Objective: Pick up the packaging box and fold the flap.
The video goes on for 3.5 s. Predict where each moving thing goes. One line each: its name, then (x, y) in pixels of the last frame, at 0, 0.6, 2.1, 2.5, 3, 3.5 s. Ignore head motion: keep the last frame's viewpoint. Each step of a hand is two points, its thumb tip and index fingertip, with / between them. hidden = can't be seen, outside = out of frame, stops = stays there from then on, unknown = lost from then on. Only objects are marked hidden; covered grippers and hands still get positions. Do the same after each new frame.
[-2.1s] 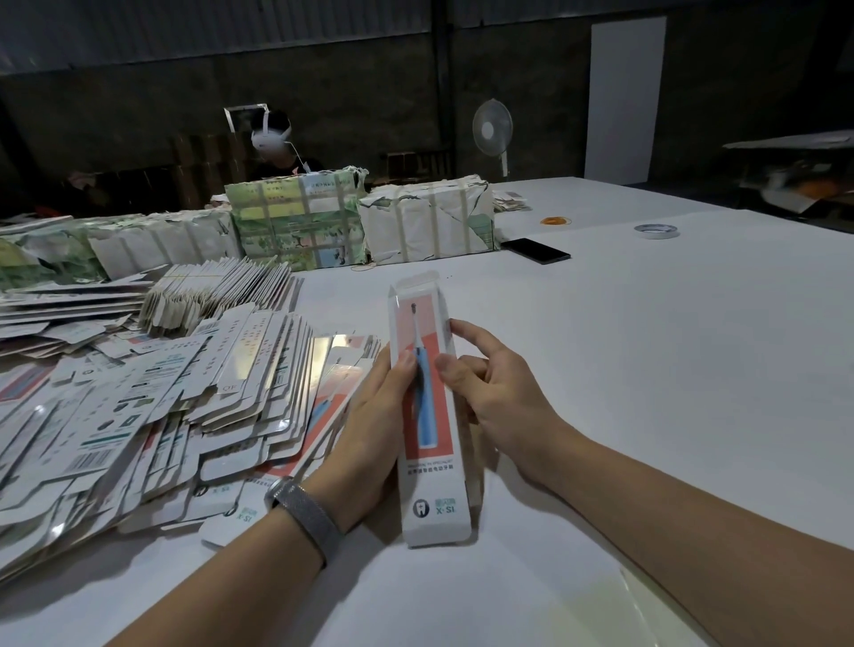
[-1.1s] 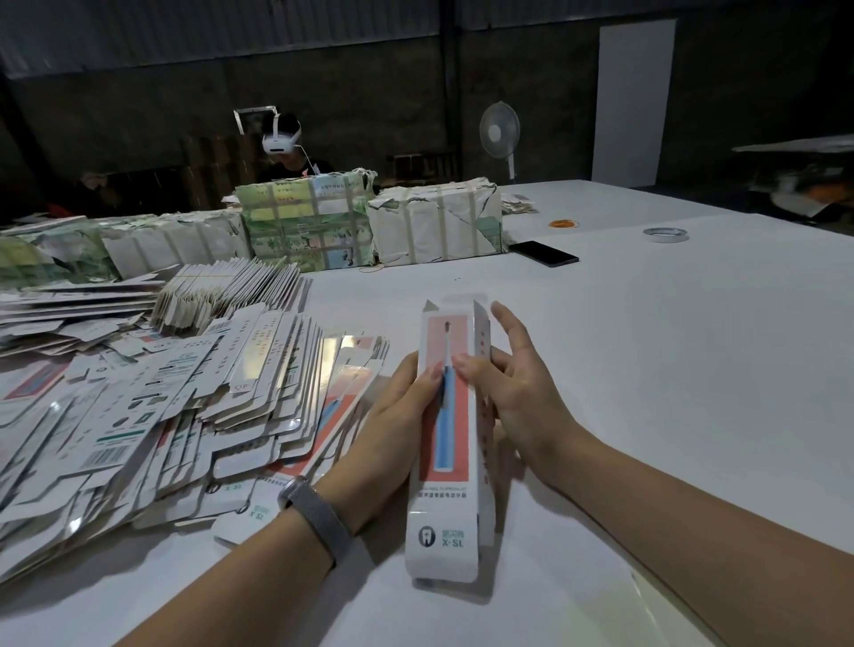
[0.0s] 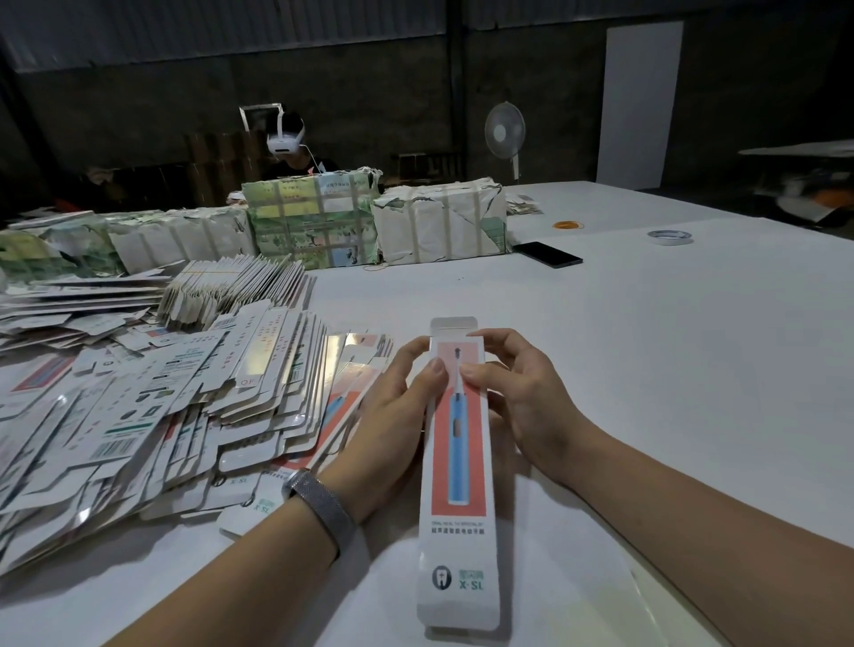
white and pink toothbrush box: (458, 460) (458, 461) (445, 485) (444, 486) (444, 487) (454, 473)
left hand: (439, 359)/(443, 337) (441, 356)/(442, 337) (460, 375)/(471, 356) (460, 379)/(469, 355) (458, 376)/(469, 349) (439, 365)/(441, 345)
right hand: (468, 360)/(462, 343) (462, 360)/(468, 332) (468, 362)/(471, 371) (479, 355)/(476, 366) (482, 360)/(477, 366) (471, 353)/(479, 353)

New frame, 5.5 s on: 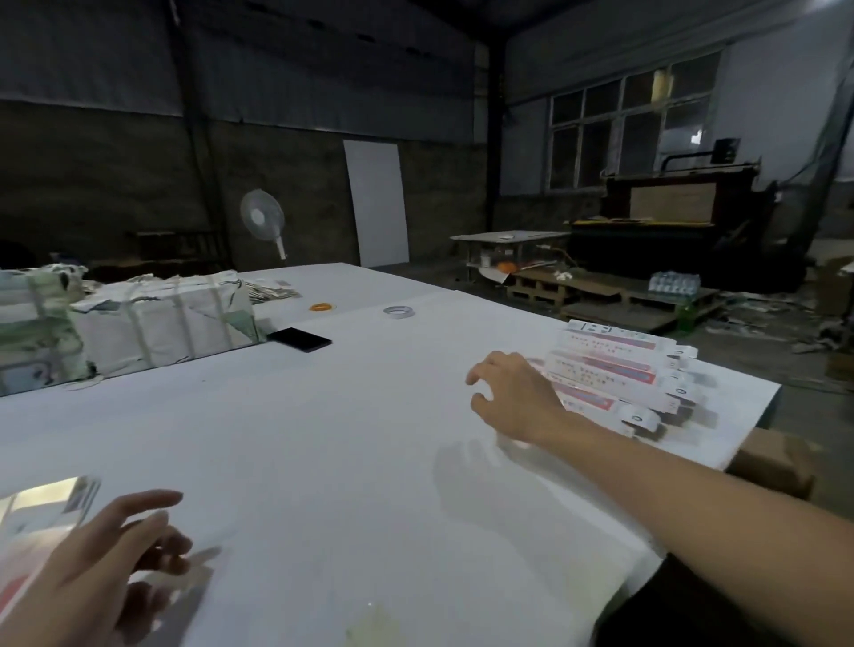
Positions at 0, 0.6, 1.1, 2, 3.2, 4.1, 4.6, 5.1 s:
white and pink toothbrush box: outside outside (11, 543) (116, 478) (141, 555) (131, 552) (142, 560) (183, 576)
left hand: (167, 546)/(197, 528) (129, 548)/(117, 510) (97, 554)/(98, 533) (67, 467)/(132, 430) (166, 501)/(156, 477) (126, 498)/(129, 473) (138, 504)/(121, 472) (164, 499)/(144, 474)
right hand: (475, 390)/(466, 380) (210, 514)/(192, 516) (205, 517)/(184, 524) (179, 472)/(161, 487) (163, 473)/(122, 481) (169, 497)/(171, 451) (223, 507)/(180, 461) (202, 465)/(190, 427)

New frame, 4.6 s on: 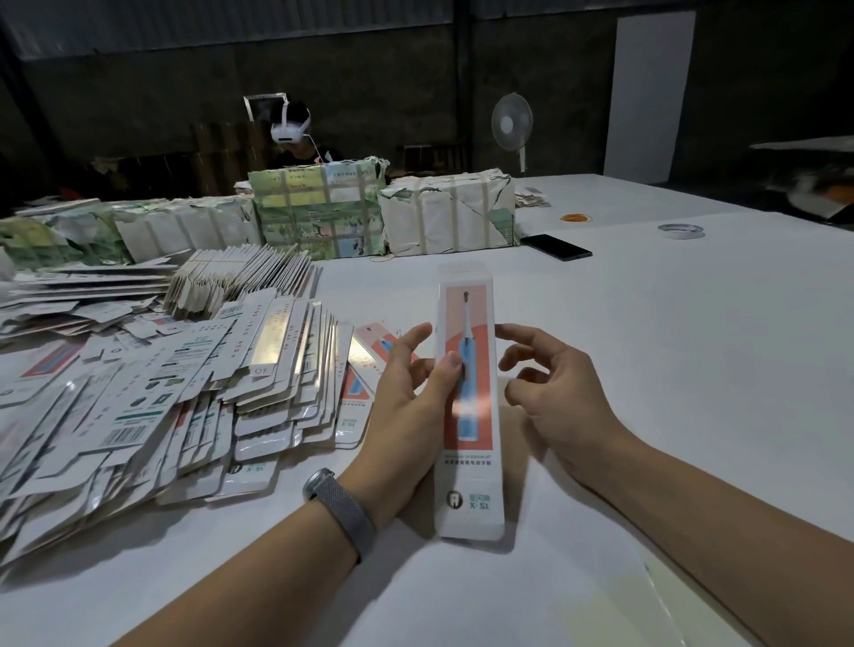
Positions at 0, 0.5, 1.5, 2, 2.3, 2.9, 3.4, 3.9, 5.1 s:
white and pink toothbrush box: (468, 404) (501, 433) (500, 461) (492, 464) (488, 466) (481, 488) (468, 488) (462, 490) (455, 483)
left hand: (458, 355)/(442, 324) (473, 359)/(455, 332) (467, 366)/(466, 343) (467, 369)/(459, 336) (477, 371)/(463, 343) (495, 383)/(485, 354) (484, 390)/(489, 355) (481, 393)/(489, 351) (467, 382)/(479, 342)
right hand: (507, 385)/(487, 329) (502, 339)/(498, 299) (499, 349)/(490, 341) (499, 356)/(510, 333) (497, 356)/(489, 337) (501, 363)/(498, 366) (500, 359)/(487, 363) (505, 361)/(496, 369) (513, 346)/(489, 343)

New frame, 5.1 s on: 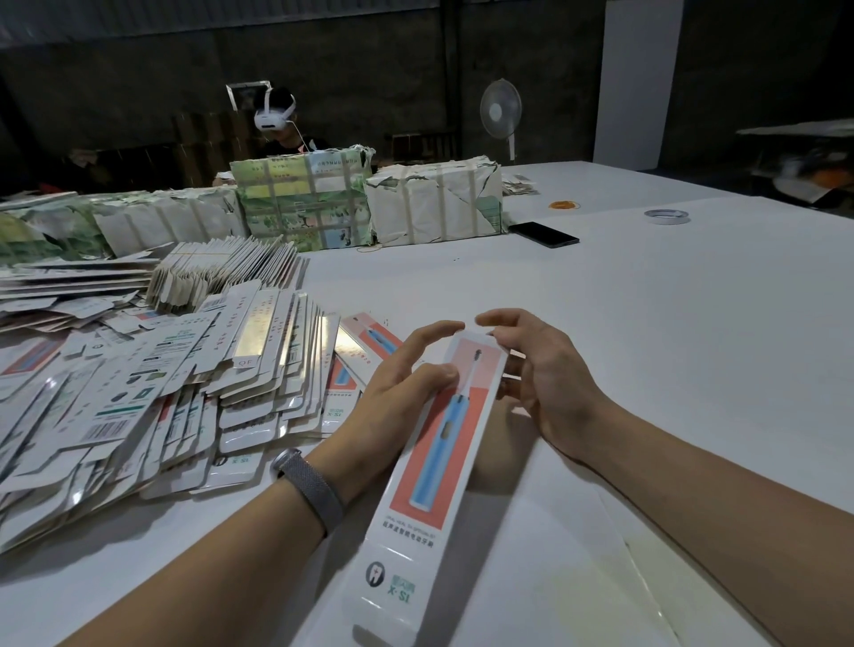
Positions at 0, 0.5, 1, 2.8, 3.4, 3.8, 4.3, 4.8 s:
white and pink toothbrush box: (435, 467) (449, 461) (448, 459) outside hidden hidden hidden hidden
white and pink toothbrush box: (370, 347) (370, 347) (370, 347) (370, 347) (370, 347) (389, 358) (458, 347) (483, 345)
left hand: (451, 368)/(462, 328) (452, 361)/(447, 328) (448, 365)/(447, 327) (457, 374)/(468, 366) (455, 390)/(442, 367) (448, 387)/(433, 388) (480, 388)/(465, 388) (448, 339)/(422, 325)
right hand: (496, 332)/(472, 329) (477, 336)/(487, 342) (478, 334)/(481, 342) (692, 330)/(681, 312) (493, 369)/(481, 365) (490, 368)/(475, 366) (492, 336)/(487, 323) (487, 334)/(484, 310)

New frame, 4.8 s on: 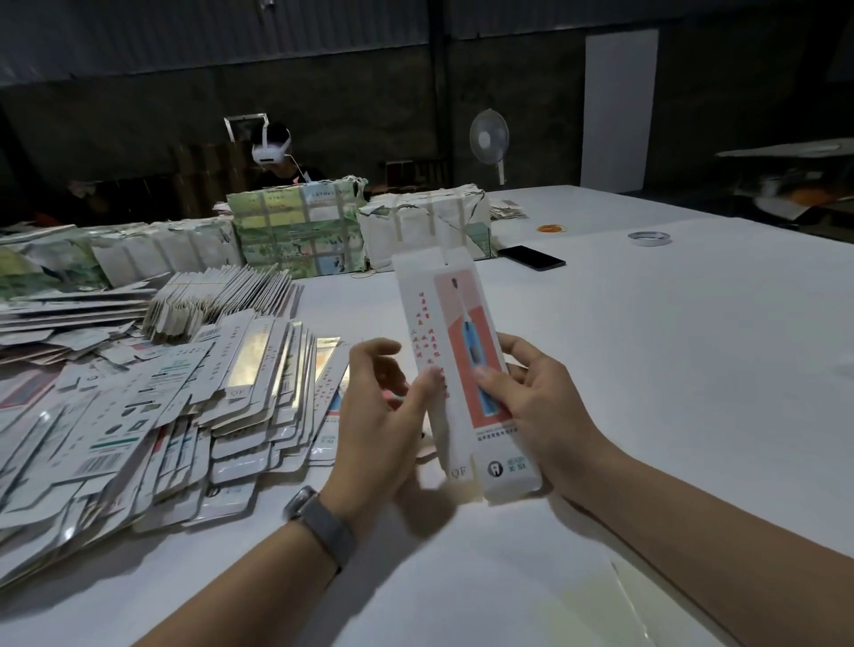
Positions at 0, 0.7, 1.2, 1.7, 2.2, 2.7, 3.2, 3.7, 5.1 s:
white and pink toothbrush box: (463, 374) (454, 385) (456, 397) (451, 399) (437, 385) (436, 390) (459, 408) (455, 411) (460, 428)
left hand: (436, 366)/(410, 352) (462, 380)/(445, 361) (459, 375)/(456, 359) (443, 372)/(457, 351) (436, 354)/(434, 330) (422, 314)/(402, 259) (465, 333)/(446, 283) (466, 344)/(430, 269) (471, 342)/(470, 297)
right hand: (473, 360)/(470, 336) (491, 347)/(445, 357) (479, 353)/(438, 352) (469, 362)/(456, 359) (466, 366)/(482, 268) (457, 385)/(468, 280) (510, 332)/(494, 292) (491, 321)/(517, 268) (506, 323)/(490, 309)

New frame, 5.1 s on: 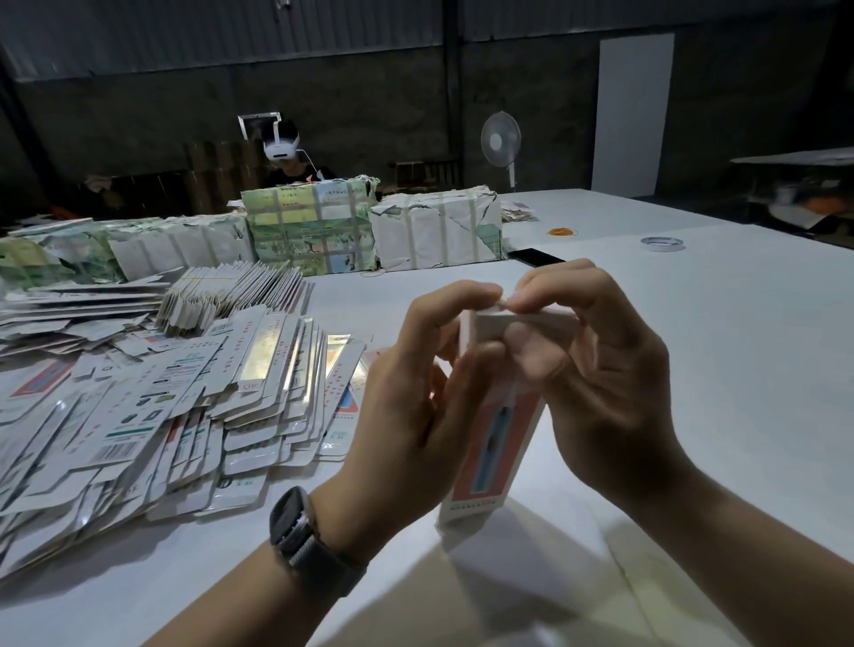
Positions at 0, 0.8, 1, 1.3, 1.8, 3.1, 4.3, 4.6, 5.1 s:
white and pink toothbrush box: (496, 416) (516, 415) (517, 415) (513, 417) (510, 422) (498, 414) (467, 385) (487, 365) outside
left hand: (489, 340)/(488, 295) (498, 356)/(509, 277) (513, 362)/(513, 266) (515, 361)/(502, 268) (518, 358)/(517, 298) (495, 343)/(490, 292) (450, 317)/(437, 274) (423, 312)/(435, 263) (463, 424)/(468, 409)
right hand: (524, 322)/(508, 308) (560, 300)/(528, 296) (569, 298)/(537, 290) (559, 292)/(532, 291) (562, 301)/(522, 310) (535, 306)/(533, 264) (468, 355)/(495, 276) (465, 376)/(486, 278) (817, 382)/(813, 347)

